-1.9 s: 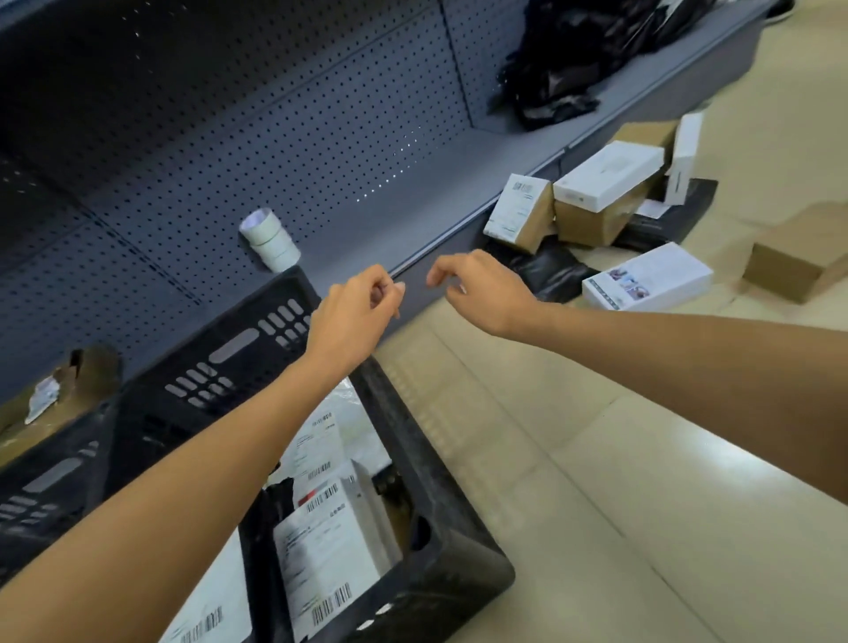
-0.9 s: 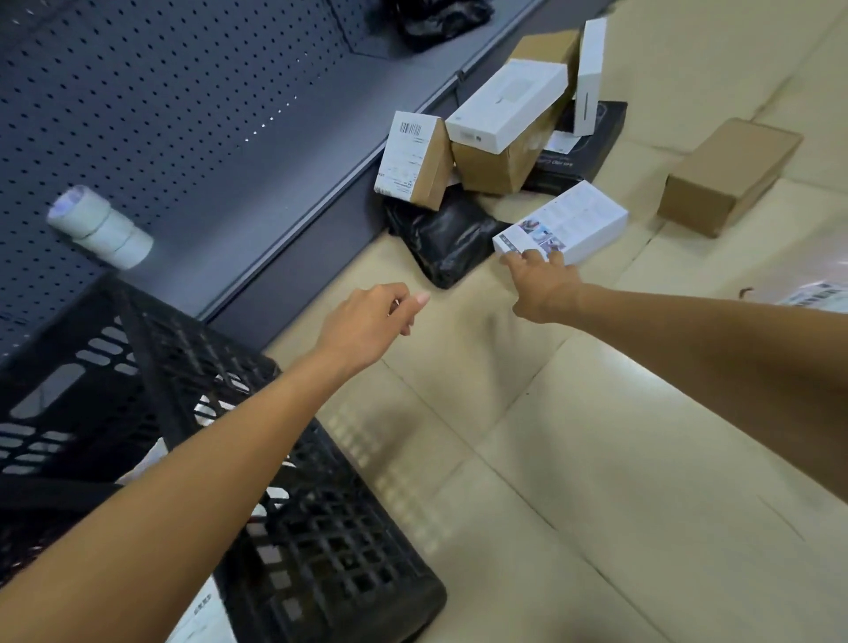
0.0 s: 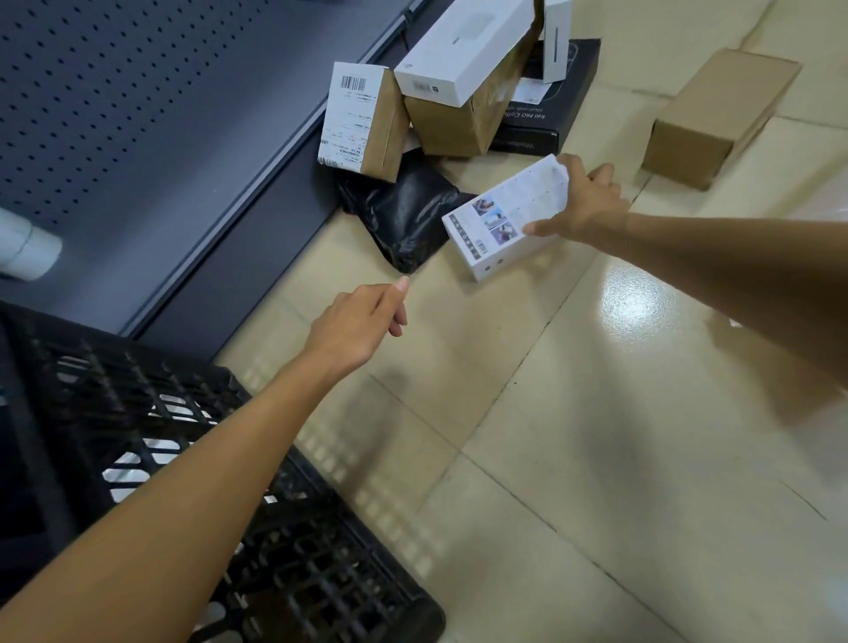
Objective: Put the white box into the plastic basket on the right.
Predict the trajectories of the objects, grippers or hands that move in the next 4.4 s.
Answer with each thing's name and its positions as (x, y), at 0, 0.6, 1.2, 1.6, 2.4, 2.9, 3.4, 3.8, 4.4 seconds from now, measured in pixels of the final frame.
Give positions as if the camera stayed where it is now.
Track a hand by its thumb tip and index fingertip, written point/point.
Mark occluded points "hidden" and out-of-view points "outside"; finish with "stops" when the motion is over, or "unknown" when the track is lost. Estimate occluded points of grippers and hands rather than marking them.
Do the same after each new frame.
white box with shipping label: (511, 217) (488, 270) (439, 287) (324, 298) outside outside outside outside outside
left hand: (404, 278)/(403, 325) (415, 276)/(426, 313) (357, 276)/(379, 318) (243, 289)/(218, 242) outside outside outside outside outside
right hand: (523, 232)/(560, 163) (504, 319)/(485, 221) (443, 302)/(449, 239) (348, 256)/(349, 285) (44, 253)/(90, 331) (4, 219)/(52, 311) outside outside outside

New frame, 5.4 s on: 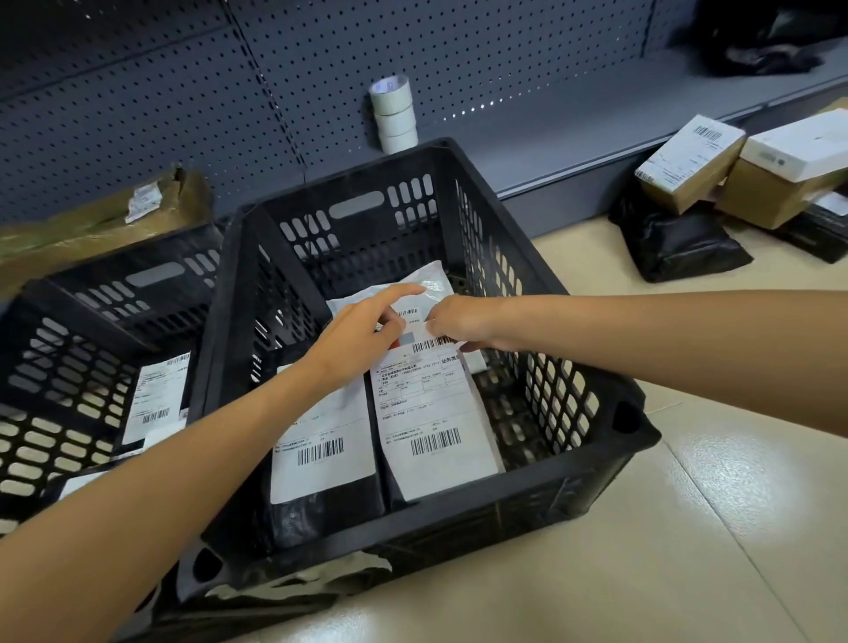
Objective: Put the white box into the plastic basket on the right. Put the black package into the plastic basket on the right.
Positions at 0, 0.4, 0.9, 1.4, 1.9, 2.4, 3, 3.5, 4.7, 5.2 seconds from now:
black plastic package: (678, 239) (678, 239) (678, 239) (678, 239) (678, 239) (678, 239) (674, 237) (657, 258) (672, 289) (634, 226)
left hand: (398, 318)/(425, 288) (409, 301)/(432, 279) (480, 203)/(500, 195) (637, 205)/(655, 203) (673, 222)/(678, 231) (605, 269)/(604, 270) (611, 264)/(610, 265) (613, 270)/(615, 268) (579, 229)/(579, 222) (628, 176)/(593, 160)
right hand: (434, 326)/(424, 335) (433, 326)/(427, 315) (519, 178)/(513, 167) (676, 235)/(675, 225) (706, 266)/(708, 255) (694, 261)/(725, 236) (722, 268)/(724, 265) (683, 293)/(691, 297) (710, 167)/(694, 185) unknown

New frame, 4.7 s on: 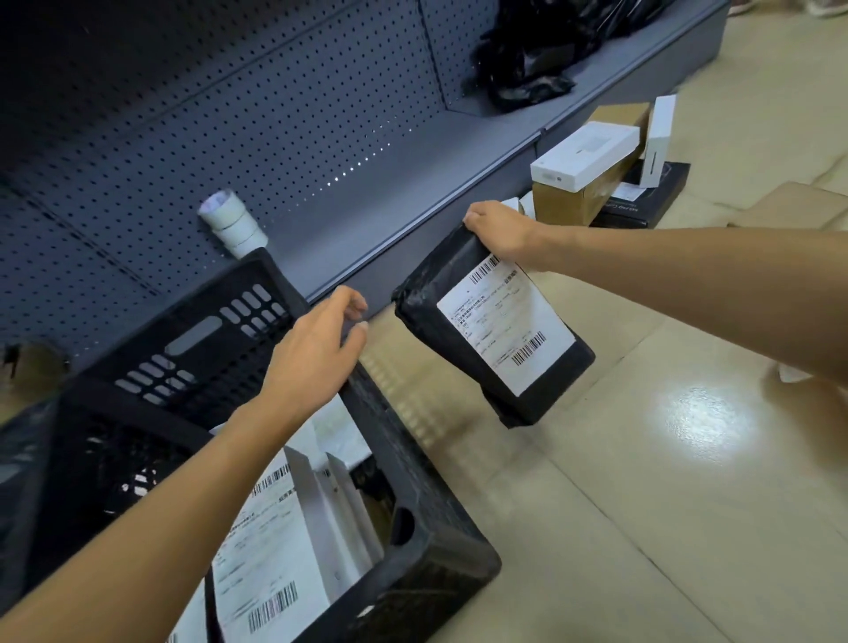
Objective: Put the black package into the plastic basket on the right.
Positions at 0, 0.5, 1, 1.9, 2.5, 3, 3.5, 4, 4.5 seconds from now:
black plastic package: (496, 325) (423, 291) (320, 243) (27, 361) (111, 393) (178, 420) (209, 443) (220, 447) (223, 444)
left hand: (364, 319)/(365, 310) (347, 283)/(342, 261) (298, 255)/(288, 236) outside (70, 402)/(74, 388) (176, 447)/(149, 397) (199, 493)/(195, 427) (204, 484)/(211, 442) (208, 471)/(212, 461)

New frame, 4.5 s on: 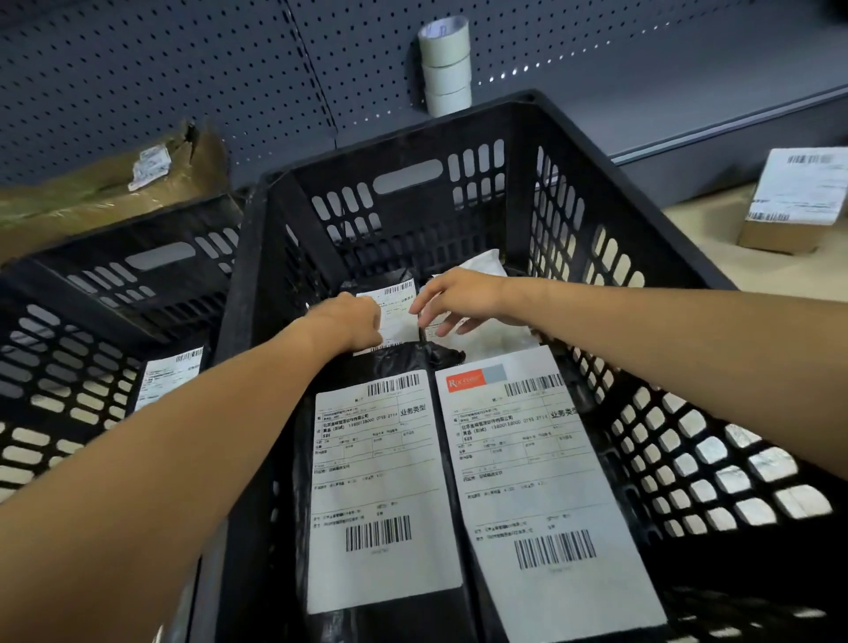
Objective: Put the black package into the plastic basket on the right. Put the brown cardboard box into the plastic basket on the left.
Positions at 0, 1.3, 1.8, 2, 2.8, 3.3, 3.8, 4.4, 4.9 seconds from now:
small brown cardboard box with white label: (795, 199) (795, 199) (795, 199) (795, 199) (786, 195) (757, 230) (811, 306) outside (797, 211)
left hand: (377, 335)/(376, 326) (825, 203)/(831, 204) (778, 245)/(787, 253) (755, 240)/(763, 249) (780, 209)/(783, 210) (778, 189)/(782, 190) outside outside outside
right hand: (428, 315)/(414, 316) (846, 215)/(820, 225) (842, 252)/(847, 248) (834, 239)/(845, 230) (817, 196)/(810, 230) (827, 233)/(802, 246) outside outside outside

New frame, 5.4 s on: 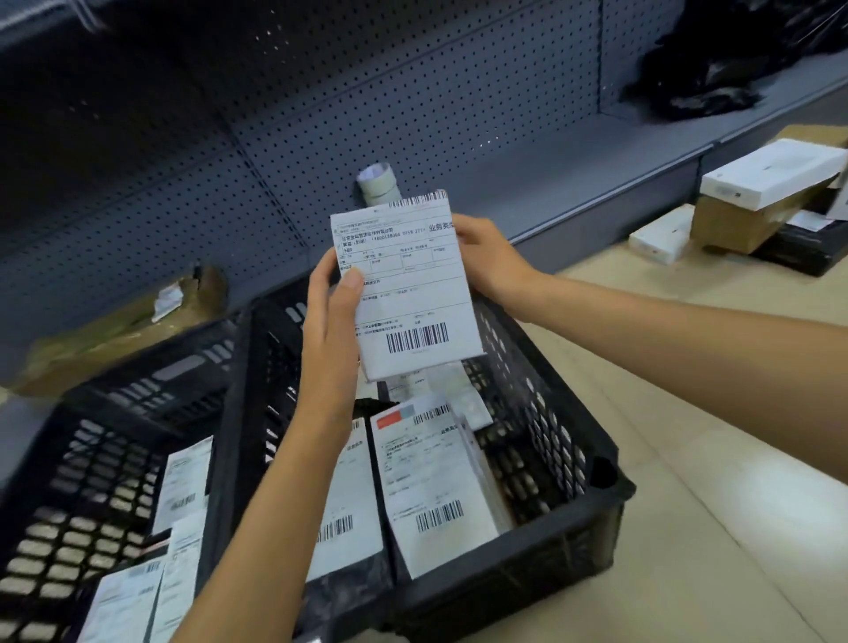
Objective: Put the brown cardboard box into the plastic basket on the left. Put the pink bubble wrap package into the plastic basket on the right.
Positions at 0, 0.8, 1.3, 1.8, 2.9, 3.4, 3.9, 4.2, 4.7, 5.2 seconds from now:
small brown cardboard box with white label: (405, 285) (314, 364) (293, 376) (59, 435) hidden hidden (182, 430) (182, 430) hidden hidden
left hand: (354, 269)/(353, 247) (316, 347)/(307, 323) (312, 352)/(305, 329) (115, 399)/(138, 370) unknown
right hand: (435, 248)/(423, 250) (410, 344)/(387, 332) (405, 359)/(387, 343) (310, 417)/(278, 399) (199, 423)/(181, 433) (207, 424)/(190, 432) (213, 416)/(192, 419) (257, 384)/(230, 394) (360, 340)/(344, 359) (632, 266)/(612, 276)

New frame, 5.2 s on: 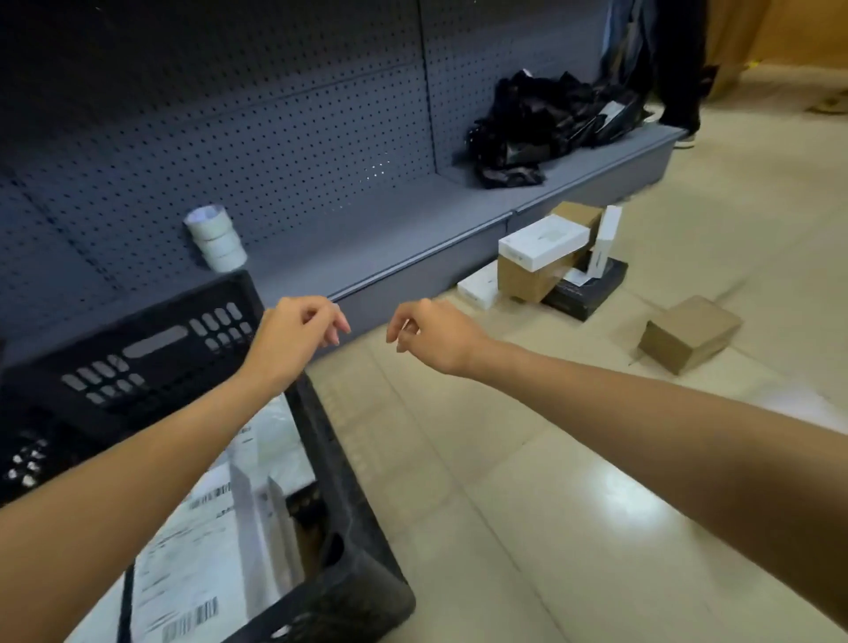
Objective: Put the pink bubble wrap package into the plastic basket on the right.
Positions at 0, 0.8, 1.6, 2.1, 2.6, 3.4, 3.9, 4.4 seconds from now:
pink bubble wrap package: (802, 404) (802, 404) (789, 433) (648, 485) (620, 530) (566, 401) (409, 283) (133, 300)
left hand: (333, 312)/(348, 334) (626, 399)/(630, 405) (697, 426)/(690, 413) (545, 497)/(507, 410) (509, 463)/(517, 494) (471, 337)/(479, 339) (305, 194)/(328, 210) (22, 187)/(84, 203)
right hand: (406, 334)/(388, 343) (663, 374)/(653, 371) (739, 405)/(748, 389) (590, 443)/(611, 423) (533, 464)/(558, 467) (500, 321)/(527, 350) (375, 180)/(429, 209) (139, 156)/(235, 191)

